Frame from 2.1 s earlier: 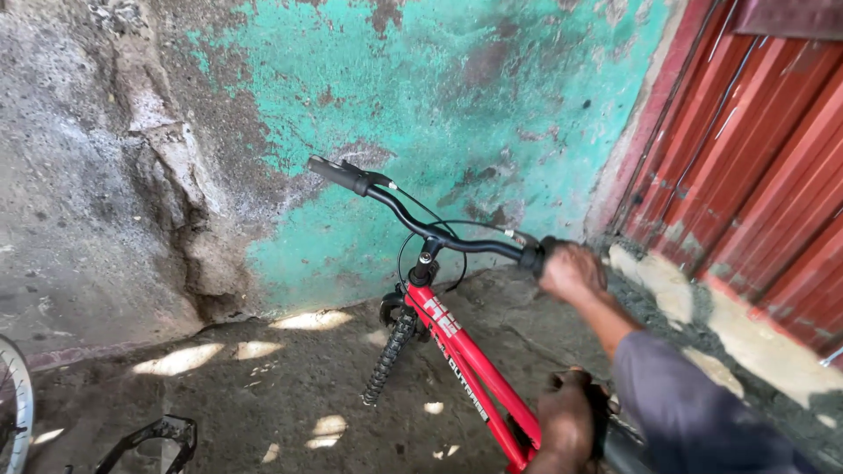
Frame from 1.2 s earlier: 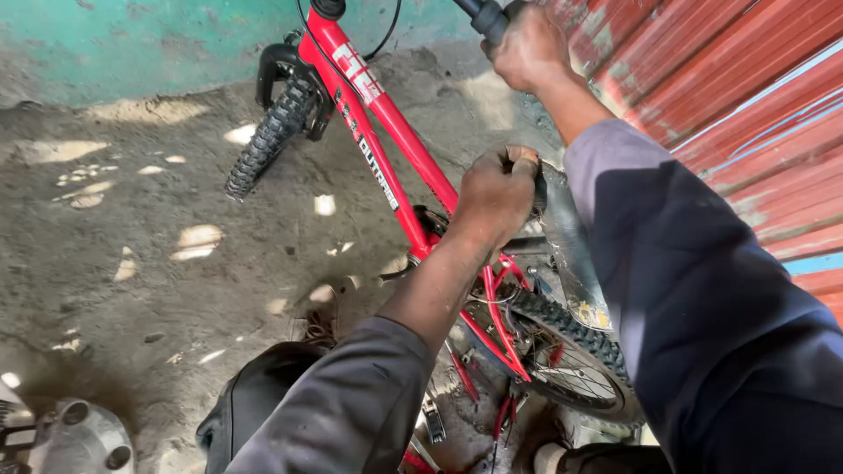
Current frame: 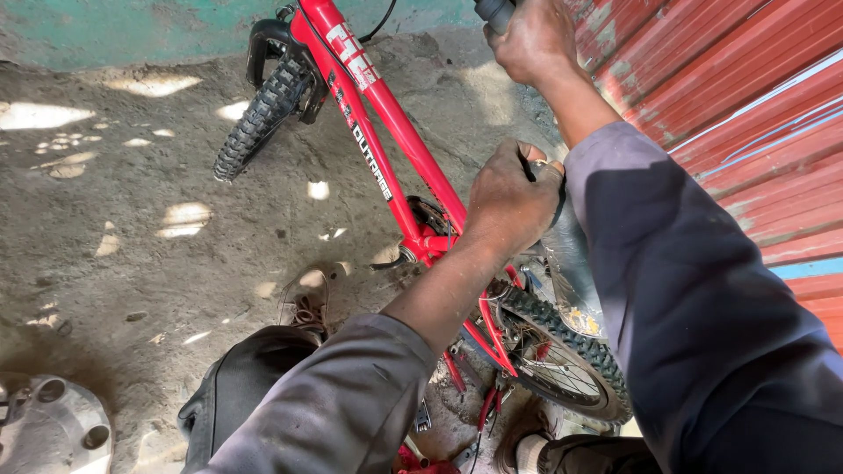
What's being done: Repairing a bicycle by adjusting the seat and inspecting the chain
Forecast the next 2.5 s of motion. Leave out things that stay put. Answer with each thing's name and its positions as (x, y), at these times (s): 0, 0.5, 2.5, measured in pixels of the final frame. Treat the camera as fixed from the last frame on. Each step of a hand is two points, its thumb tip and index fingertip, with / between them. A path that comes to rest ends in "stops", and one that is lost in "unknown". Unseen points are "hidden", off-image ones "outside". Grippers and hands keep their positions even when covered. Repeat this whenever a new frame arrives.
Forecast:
left hand: (553, 172)/(537, 169) (560, 173)/(541, 163) outside
right hand: (492, 32)/(510, 8) (494, 31)/(513, 4) outside

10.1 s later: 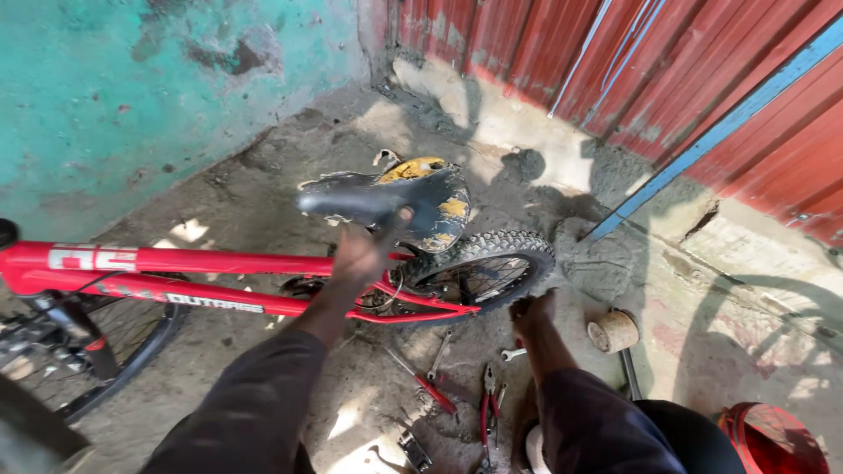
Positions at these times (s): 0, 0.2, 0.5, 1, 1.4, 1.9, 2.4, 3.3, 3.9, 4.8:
red bicycle: (292, 274) (297, 285) (294, 277) (271, 286) (275, 281) (281, 273) stops
red-handled screwdriver: (420, 379) (420, 379) (420, 379) (420, 379) (433, 383) (446, 365) (465, 364) stops
left hand: (404, 218)/(367, 224) (399, 212)/(387, 206) (396, 186)/(381, 207) (393, 182)/(367, 204) (382, 193)/(365, 209) (404, 184)/(391, 205) (409, 191)/(394, 212) (390, 178)/(378, 191) stops
right hand: (560, 277)/(537, 280) (560, 267)/(528, 280) (569, 256)/(541, 257) (473, 350)/(470, 356) (434, 428)/(446, 422) (455, 372)/(468, 363) (474, 378)/(478, 366) (467, 379)/(467, 364) stops

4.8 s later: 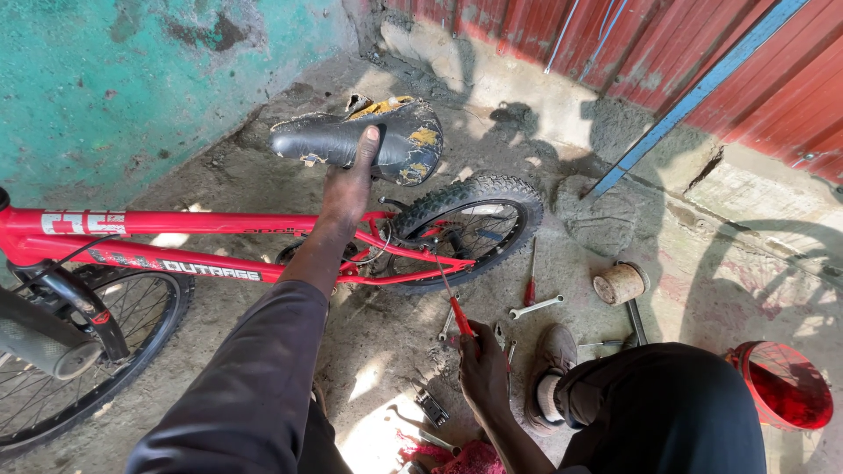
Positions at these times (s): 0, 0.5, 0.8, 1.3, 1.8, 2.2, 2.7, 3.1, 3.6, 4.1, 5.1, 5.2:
red-handled screwdriver: (454, 303) (455, 301) (458, 304) (450, 300) (450, 299) (451, 299) (444, 298) stops
left hand: (373, 135)/(365, 152) (373, 138)/(352, 155) (372, 136)/(344, 159) (364, 128)/(332, 157) (365, 127)/(343, 154) (364, 126)/(343, 155) (366, 126)/(347, 152) (367, 129)/(338, 156) (365, 129)/(333, 158) (364, 129)/(334, 157) (355, 129)/(325, 157) (353, 129)/(324, 157)
right hand: (466, 337)/(463, 325) (466, 336)/(469, 321) (474, 332)/(462, 328) (461, 334)/(455, 327) (460, 334)/(455, 327) (460, 334)/(455, 326) (445, 340)/(450, 327) (429, 338)/(438, 328) (426, 337)/(435, 327) (450, 330)/(450, 323) (458, 324)/(444, 319) (451, 330)/(445, 327)

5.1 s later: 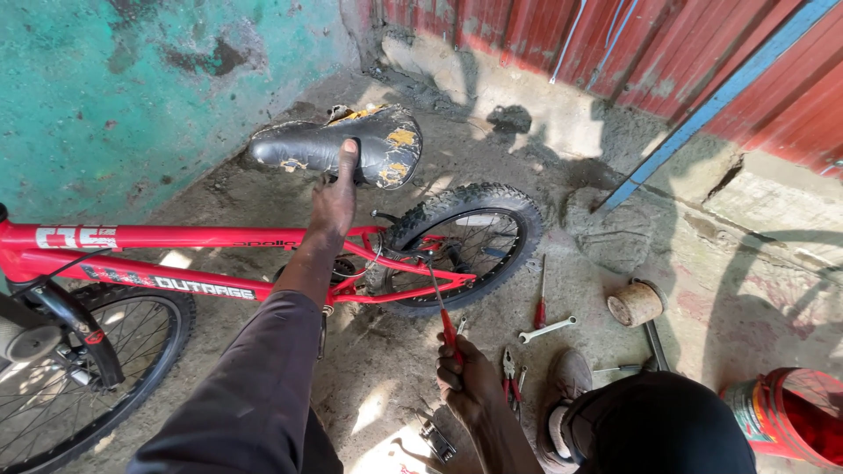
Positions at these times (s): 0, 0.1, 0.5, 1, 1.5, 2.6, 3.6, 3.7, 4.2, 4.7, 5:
left hand: (351, 149)/(325, 175) (350, 149)/(323, 176) (358, 152)/(330, 176) (361, 145)/(358, 179) (359, 138)/(343, 180) (363, 137)/(351, 174) (374, 140)/(351, 182) (372, 139)/(347, 180) (363, 141)/(337, 179) (363, 137)/(351, 177) (366, 139)/(350, 177)
right hand: (457, 340)/(443, 335) (450, 346)/(445, 343) (437, 350)/(448, 336) (447, 355)/(454, 341) (462, 342)/(447, 332) (464, 343)/(456, 343) (450, 341)/(454, 335) (453, 342)/(455, 331) (465, 340)/(457, 336) (452, 355)/(472, 332) (451, 356)/(453, 322)

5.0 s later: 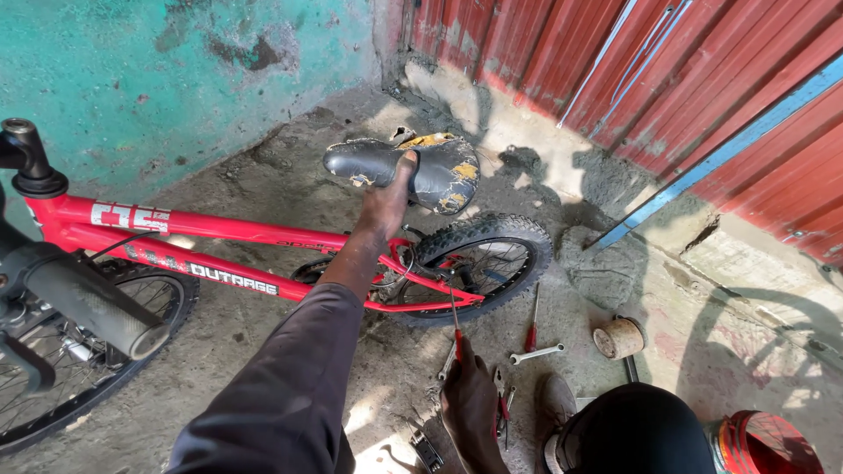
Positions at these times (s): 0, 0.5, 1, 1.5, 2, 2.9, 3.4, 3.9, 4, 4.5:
left hand: (410, 154)/(381, 187) (407, 155)/(373, 188) (405, 155)/(372, 186) (411, 155)/(373, 191) (399, 156)/(364, 185) (415, 159)/(376, 186) (400, 155)/(363, 186) (406, 161)/(370, 191) (409, 162)/(370, 192) (400, 159)/(362, 189)
right hand: (455, 370)/(460, 337) (463, 361)/(451, 347) (469, 365)/(470, 356) (462, 359)/(457, 342) (468, 363)/(458, 360) (457, 359)/(456, 335) (471, 359)/(463, 356) (467, 363)/(470, 344) (465, 362)/(466, 341) (473, 359)/(463, 349)

